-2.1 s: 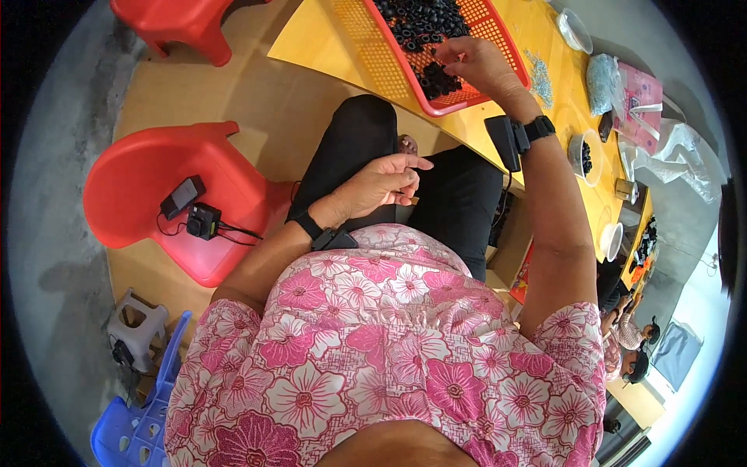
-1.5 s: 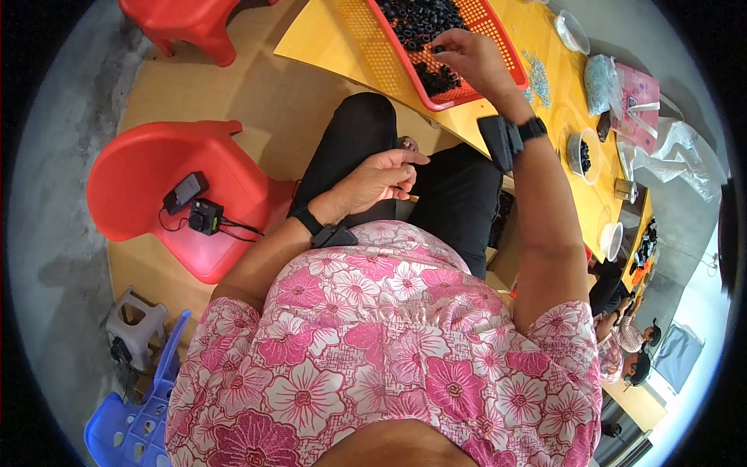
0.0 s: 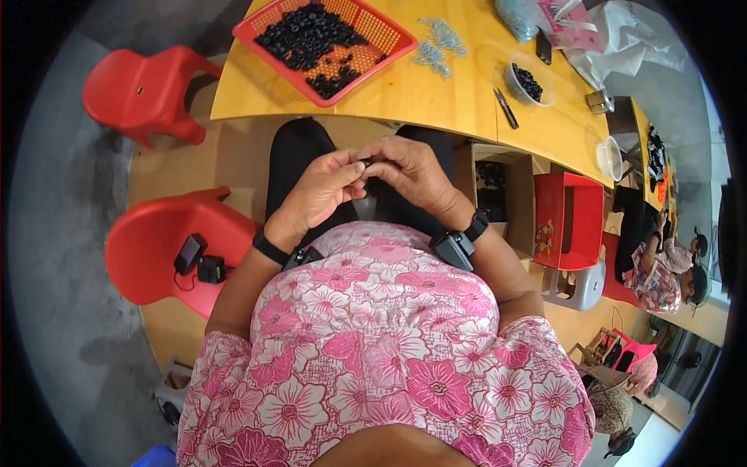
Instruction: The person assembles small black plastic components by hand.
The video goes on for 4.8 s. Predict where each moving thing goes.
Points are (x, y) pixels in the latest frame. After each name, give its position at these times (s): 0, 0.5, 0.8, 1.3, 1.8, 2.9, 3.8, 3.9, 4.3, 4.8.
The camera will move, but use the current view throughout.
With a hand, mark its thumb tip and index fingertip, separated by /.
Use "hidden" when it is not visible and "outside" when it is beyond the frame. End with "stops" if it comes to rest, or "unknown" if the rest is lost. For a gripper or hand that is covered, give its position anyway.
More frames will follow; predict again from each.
black plastic ring: (366, 163) (359, 157) (357, 163) (357, 165) (360, 168) (362, 171) (367, 166) (371, 155) (383, 150) (394, 140)
left hand: (360, 164)/(367, 164) (351, 158)/(356, 160) (351, 163)/(357, 164) (350, 165)/(356, 167) (353, 167)/(357, 170) (355, 170)/(360, 172) (359, 166)/(366, 167) (364, 160)/(370, 160) (376, 153)/(381, 153) (387, 141)/(391, 140)
right hand: (368, 173)/(364, 157) (434, 100)/(437, 93) (461, 81)/(461, 73) (457, 81)/(456, 74) (460, 88)/(457, 81) (457, 94)/(459, 88) (454, 100)/(457, 97) (454, 100)/(457, 97) (445, 99)/(446, 96) (432, 104)/(433, 100)

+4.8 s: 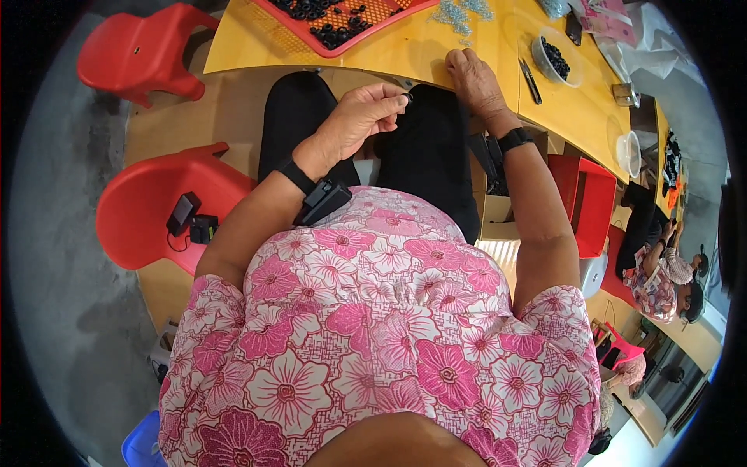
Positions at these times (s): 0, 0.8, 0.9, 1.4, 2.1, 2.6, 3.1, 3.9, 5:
black plastic ring: (407, 99) (405, 102) (405, 105) (402, 113) (380, 113) (366, 113) (368, 113) (368, 112) (401, 134)
left hand: (400, 100)/(405, 100) (398, 105)/(404, 99) (398, 107)/(404, 101) (397, 118)/(402, 110) (376, 112)/(387, 112) (359, 117)/(366, 112) (362, 119)/(370, 114) (362, 119)/(369, 113) (389, 136)/(399, 126)
right hand: (452, 66)/(452, 63) (419, 97)/(413, 80) (418, 100)/(410, 84) (410, 110)/(399, 98) (387, 112)/(379, 106) (398, 12)/(397, 6) (385, 28)/(379, 22) (383, 21)/(381, 17) (432, 140)/(424, 123)

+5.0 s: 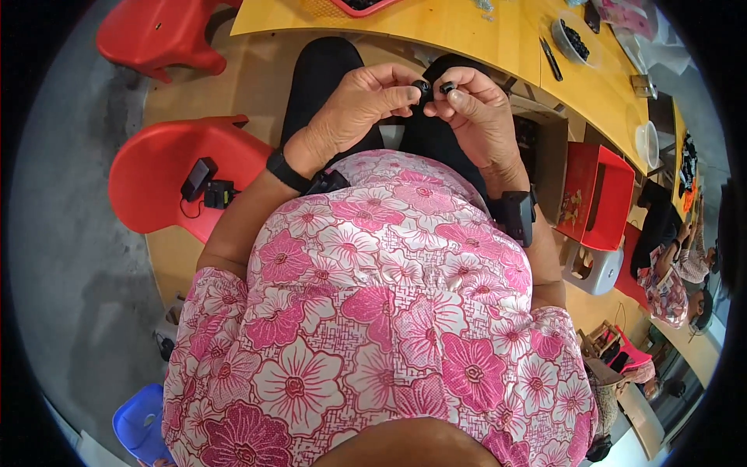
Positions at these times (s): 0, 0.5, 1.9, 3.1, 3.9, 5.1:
small black plastic insert: (447, 88) (433, 82) (431, 80) (427, 84) (420, 85) (419, 80)
right hand: (454, 94)/(446, 78) (438, 90)/(434, 74) (433, 87)/(431, 75) (431, 92)/(431, 81) (426, 90)/(421, 81) (420, 86)/(422, 82)

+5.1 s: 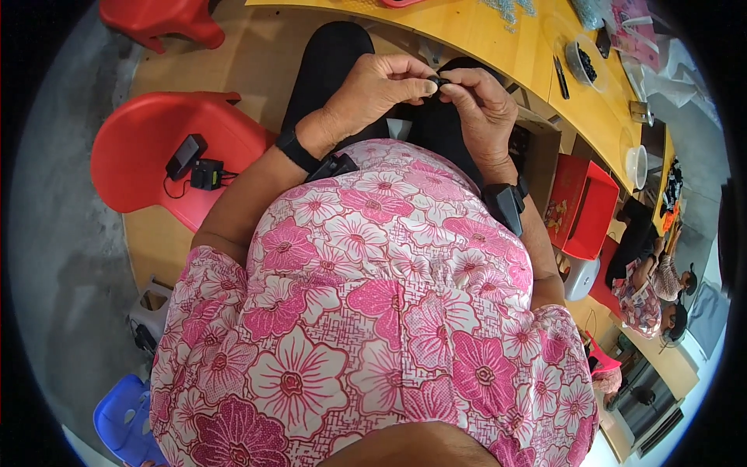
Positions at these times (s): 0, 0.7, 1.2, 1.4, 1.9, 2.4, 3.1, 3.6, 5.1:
right hand: (445, 86)/(447, 83) (447, 90)/(443, 80) (449, 85)/(441, 79) (449, 83)/(441, 80) (453, 82)/(432, 92) (451, 78)/(432, 92) (448, 77)/(431, 90) (437, 87)/(424, 90) (429, 90)/(420, 84)

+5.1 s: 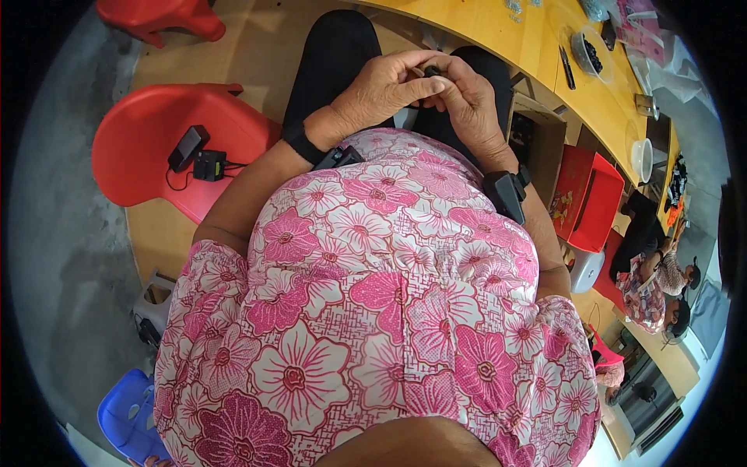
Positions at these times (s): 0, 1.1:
left hand: (440, 85)/(446, 60) (433, 70)/(438, 54)
right hand: (436, 76)/(426, 71) (459, 62)/(435, 68)

